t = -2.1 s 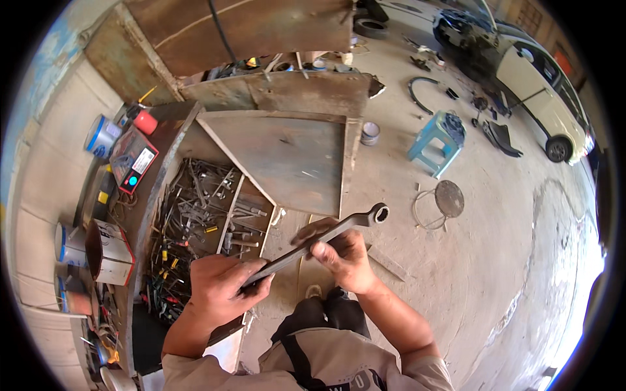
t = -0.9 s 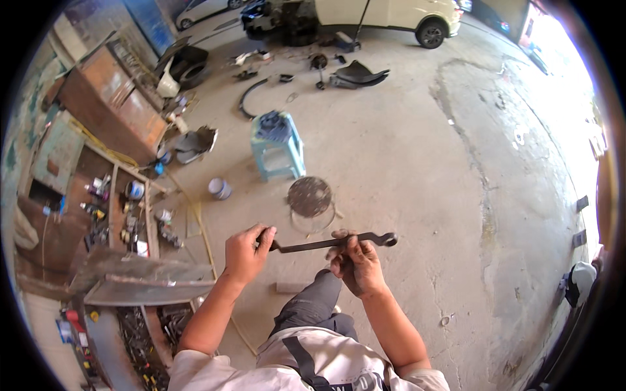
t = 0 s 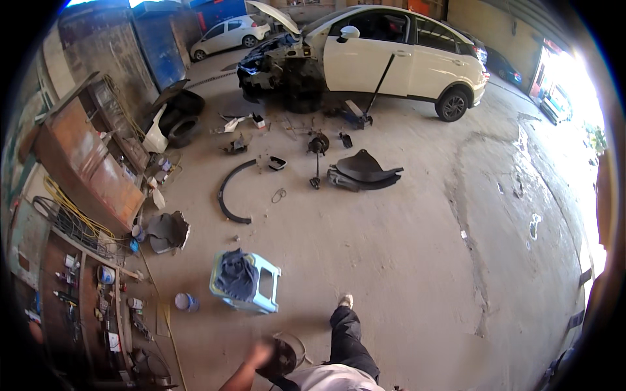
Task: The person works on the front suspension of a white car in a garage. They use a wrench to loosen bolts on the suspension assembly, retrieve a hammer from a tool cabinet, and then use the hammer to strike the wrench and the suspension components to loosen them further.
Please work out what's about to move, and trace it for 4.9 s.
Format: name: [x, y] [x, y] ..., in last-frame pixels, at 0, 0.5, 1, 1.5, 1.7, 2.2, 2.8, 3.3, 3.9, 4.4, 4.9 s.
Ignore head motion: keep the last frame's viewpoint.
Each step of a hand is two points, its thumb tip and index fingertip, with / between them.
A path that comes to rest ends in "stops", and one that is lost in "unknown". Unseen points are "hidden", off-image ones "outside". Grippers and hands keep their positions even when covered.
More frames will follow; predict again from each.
dark offset ring wrench: [352, 246] [368, 170] [361, 204] [319, 125] [306, 83] [298, 95] [300, 104] [297, 105] stops
left hand: [270, 347]/[267, 348] [265, 309]/[266, 314] [230, 174]/[228, 179] [265, 128]/[259, 132] [267, 114]/[263, 118] [253, 103]/[250, 107] [279, 108]/[277, 110] [287, 104]/[287, 99] stops
right hand: [392, 374]/[391, 376] [371, 186]/[374, 183] [360, 211]/[362, 215] [325, 127]/[328, 130] [306, 85]/[309, 88] [297, 95]/[301, 98] [299, 104]/[300, 106] [294, 106]/[298, 107] stops

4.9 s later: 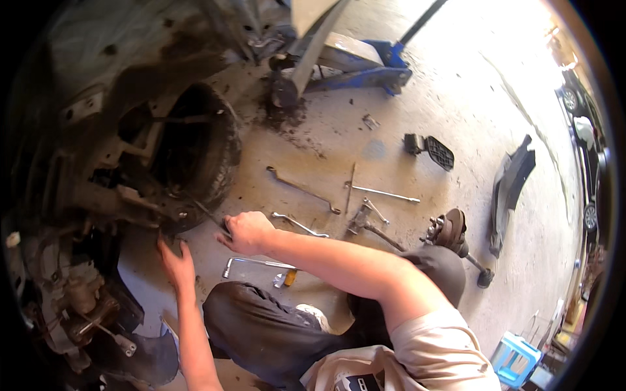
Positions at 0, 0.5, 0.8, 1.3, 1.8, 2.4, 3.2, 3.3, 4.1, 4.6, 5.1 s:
dark offset ring wrench: [217, 223] [247, 199] [235, 219] [234, 206] [239, 199] [240, 205] [229, 201] [227, 199] [219, 197] [235, 179] [216, 190]
small sledge hammer: [374, 231] [377, 230] [372, 225] [352, 227] [260, 246] [288, 264] [294, 241] [303, 232] [225, 282] stops
left hand: [182, 243]/[165, 230] [258, 194]/[252, 185] [241, 191]/[234, 189] [243, 180]/[235, 179] [245, 185]/[242, 180] [245, 193]/[247, 186] [245, 196]/[245, 187] [241, 193]/[240, 183] [173, 211]/[155, 202] stops
right hand: [220, 238]/[236, 228] [363, 221]/[372, 214] [373, 234]/[380, 221] [362, 229]/[367, 223] [297, 233]/[308, 229] [318, 255]/[327, 247] [319, 240]/[328, 235] [326, 230]/[335, 226] [217, 204]/[221, 195] [232, 189]/[237, 186] [222, 199]/[236, 197]

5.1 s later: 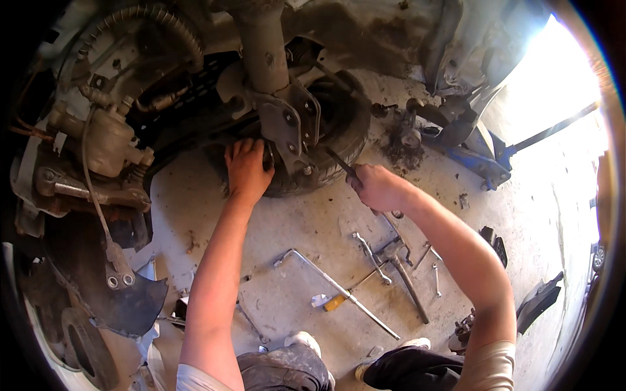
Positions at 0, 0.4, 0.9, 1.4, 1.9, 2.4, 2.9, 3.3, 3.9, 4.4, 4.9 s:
dark offset ring wrench: [350, 173] [345, 152] [326, 181] [348, 187] [332, 189] [345, 183] [352, 172] [348, 183] [328, 182] [342, 184] [348, 153]
left hand: [268, 166]/[262, 147] [267, 164]/[263, 146] [263, 162]/[263, 148] [265, 160]/[265, 146] [265, 160]/[264, 149] [269, 162]/[264, 145] [279, 164]/[268, 132] [272, 157]/[265, 135] [267, 160]/[261, 138] [267, 162]/[263, 145] [272, 165]/[265, 143]
right hand: [352, 184]/[362, 193] [345, 163]/[349, 167] [324, 195]/[328, 183] [351, 198]/[352, 190] [335, 206]/[338, 192] [339, 202]/[340, 192] [357, 188]/[351, 185] [349, 192]/[346, 184] [324, 196]/[331, 179] [343, 200]/[344, 191] [344, 155]/[348, 165]

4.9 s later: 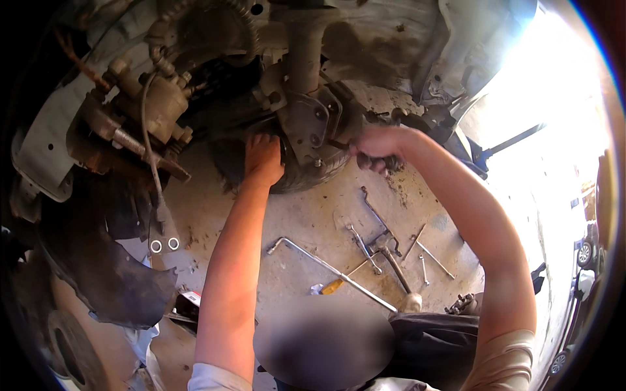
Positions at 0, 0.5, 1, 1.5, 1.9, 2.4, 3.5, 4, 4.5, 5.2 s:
dark offset ring wrench: [354, 151] [347, 160] [332, 182] [326, 179] [344, 178] [359, 145] [343, 175] [355, 168] [354, 176] [343, 170]
left hand: [281, 161]/[275, 142] [276, 168]/[271, 145] [275, 174]/[269, 152] [274, 171]/[267, 147] [276, 171]/[272, 145] [277, 166]/[275, 141] stops
right hand: [351, 152]/[354, 161] [343, 170]/[347, 177] [342, 208]/[335, 184] [324, 186]/[329, 169] [344, 179]/[338, 165] [343, 144]/[352, 153] [341, 185]/[346, 159] [348, 169]/[347, 168] [345, 177]/[341, 159] [338, 176]/[340, 157]

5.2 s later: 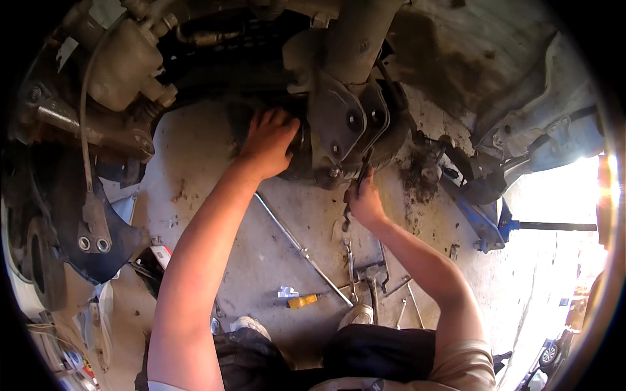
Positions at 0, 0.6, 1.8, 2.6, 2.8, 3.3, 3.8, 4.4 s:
dark offset ring wrench: [360, 181] [387, 191] [364, 198] [339, 188] [366, 191] [371, 197] [331, 180] [358, 196]
left hand: [287, 151]/[294, 122] [284, 152]/[291, 123] [285, 155]/[285, 134] [286, 155]/[286, 134] [287, 155]/[286, 133] [287, 155]/[285, 134] [283, 157]/[281, 136] [281, 157]/[284, 128]
right hand: [352, 186]/[362, 164] [370, 173]/[367, 176] [358, 194]/[354, 180] [331, 200]/[353, 165] [354, 201]/[374, 169] [363, 188]/[367, 197] [327, 193]/[345, 162] [354, 201]/[355, 171]

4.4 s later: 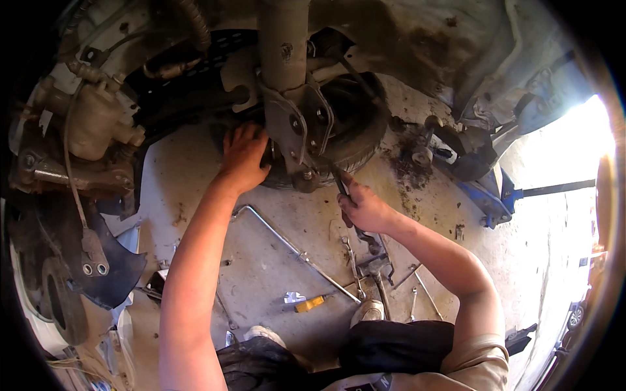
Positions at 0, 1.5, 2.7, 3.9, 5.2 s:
dark offset ring wrench: [345, 194] [327, 195] [354, 190] [333, 176] [332, 191]
right hand: [341, 199]/[339, 169] [327, 211]/[327, 173] [344, 176]/[344, 181] [335, 194]/[340, 155] [327, 204]/[334, 163]

